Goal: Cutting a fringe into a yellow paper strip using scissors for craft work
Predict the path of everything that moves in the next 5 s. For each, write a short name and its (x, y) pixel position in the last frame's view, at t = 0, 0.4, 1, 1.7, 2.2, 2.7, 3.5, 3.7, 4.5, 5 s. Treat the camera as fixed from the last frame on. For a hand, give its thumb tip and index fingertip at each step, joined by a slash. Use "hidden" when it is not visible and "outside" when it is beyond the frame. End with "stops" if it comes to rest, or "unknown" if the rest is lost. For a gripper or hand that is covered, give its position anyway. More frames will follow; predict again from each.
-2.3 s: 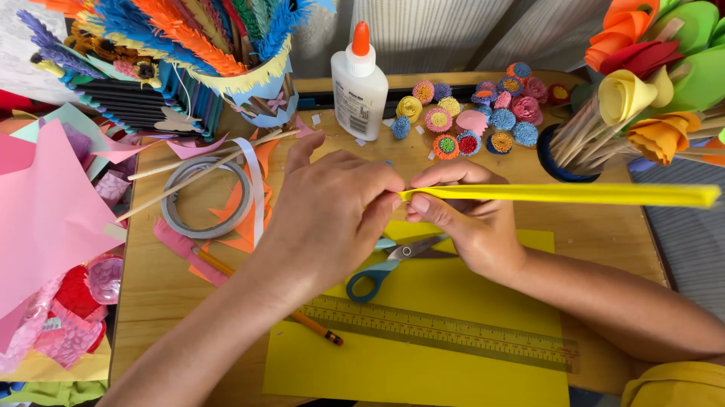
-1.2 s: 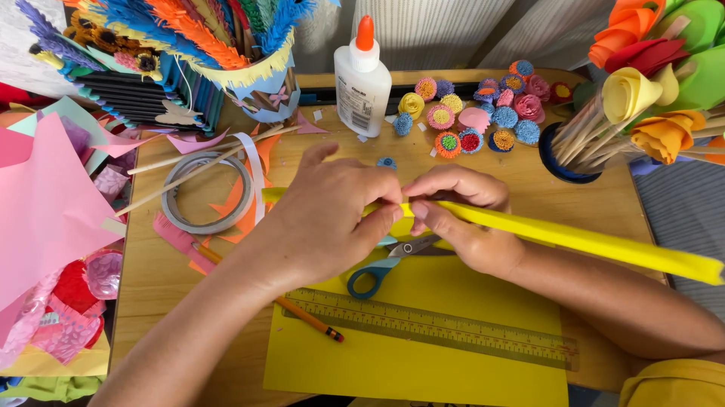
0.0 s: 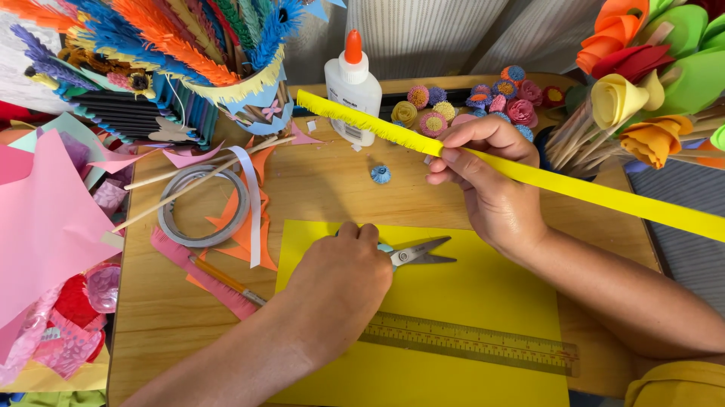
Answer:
yellow paper strip: (512, 171) (515, 167) (541, 147) (526, 164) (516, 166) (513, 167) stops
blue-handled scissors: (397, 258) (396, 255) (399, 184) (420, 186) (419, 186) (419, 186) (420, 188) stops
left hand: (344, 294)/(362, 289) (347, 273)/(362, 276) (393, 241)/(376, 216) (413, 246)/(399, 216) (407, 248)/(399, 213) (406, 246)/(397, 214) (401, 244)/(400, 219) (403, 248)/(398, 222) (404, 245)/(398, 216) (400, 248)/(399, 226)
right hand: (445, 151)/(454, 148) (447, 147)/(450, 139) (485, 121)/(493, 109) (472, 142)/(477, 131) (453, 156)/(466, 145) (453, 155)/(467, 146) (452, 151)/(464, 148) (450, 158)/(465, 153) stops

